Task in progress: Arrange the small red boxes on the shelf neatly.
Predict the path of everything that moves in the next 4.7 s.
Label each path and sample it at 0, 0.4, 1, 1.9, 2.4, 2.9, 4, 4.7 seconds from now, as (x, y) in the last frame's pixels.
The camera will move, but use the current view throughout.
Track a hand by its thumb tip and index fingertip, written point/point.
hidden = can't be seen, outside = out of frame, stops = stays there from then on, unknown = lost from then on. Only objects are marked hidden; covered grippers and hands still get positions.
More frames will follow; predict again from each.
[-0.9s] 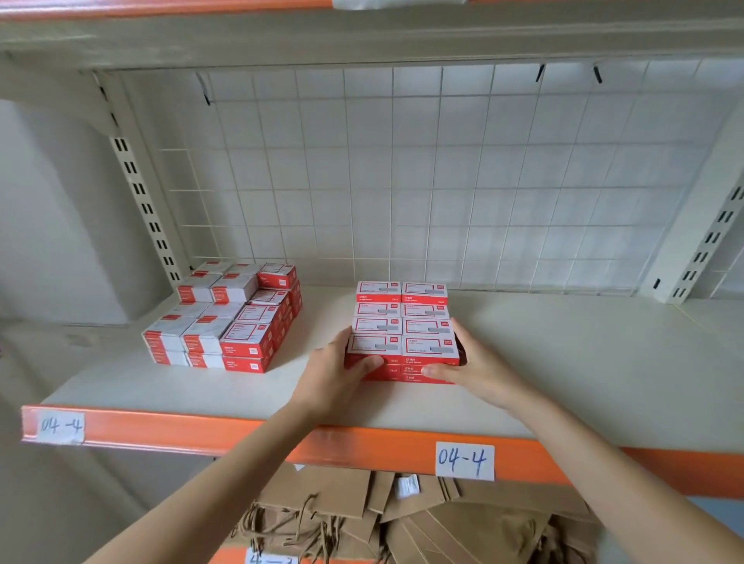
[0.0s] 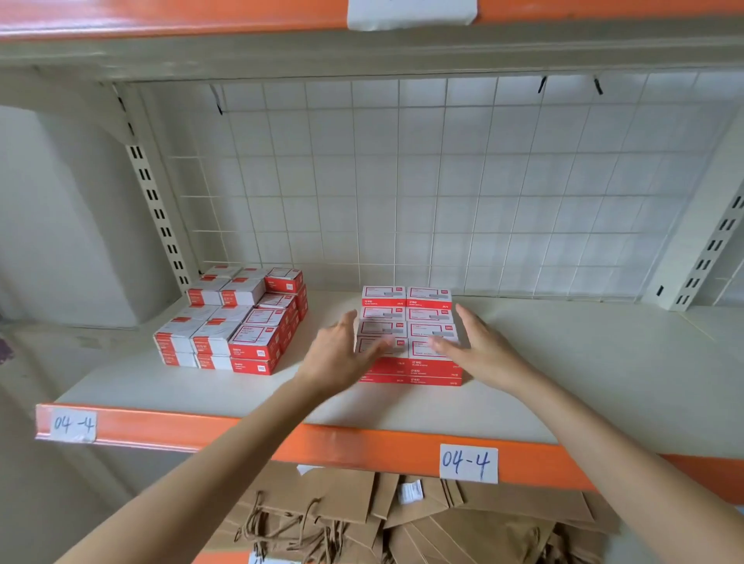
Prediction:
left hand: (393, 334)/(363, 312) (382, 301)/(376, 268) (382, 301)/(387, 288) (385, 305)/(384, 280) (394, 352)/(379, 337) (393, 361)/(376, 348) (388, 369)/(369, 366) (374, 365)/(366, 360)
right hand: (429, 337)/(438, 305) (427, 302)/(436, 282) (425, 301)/(424, 292) (425, 301)/(428, 282) (430, 354)/(435, 325) (427, 369)/(430, 338) (425, 378)/(434, 344) (431, 370)/(433, 344)

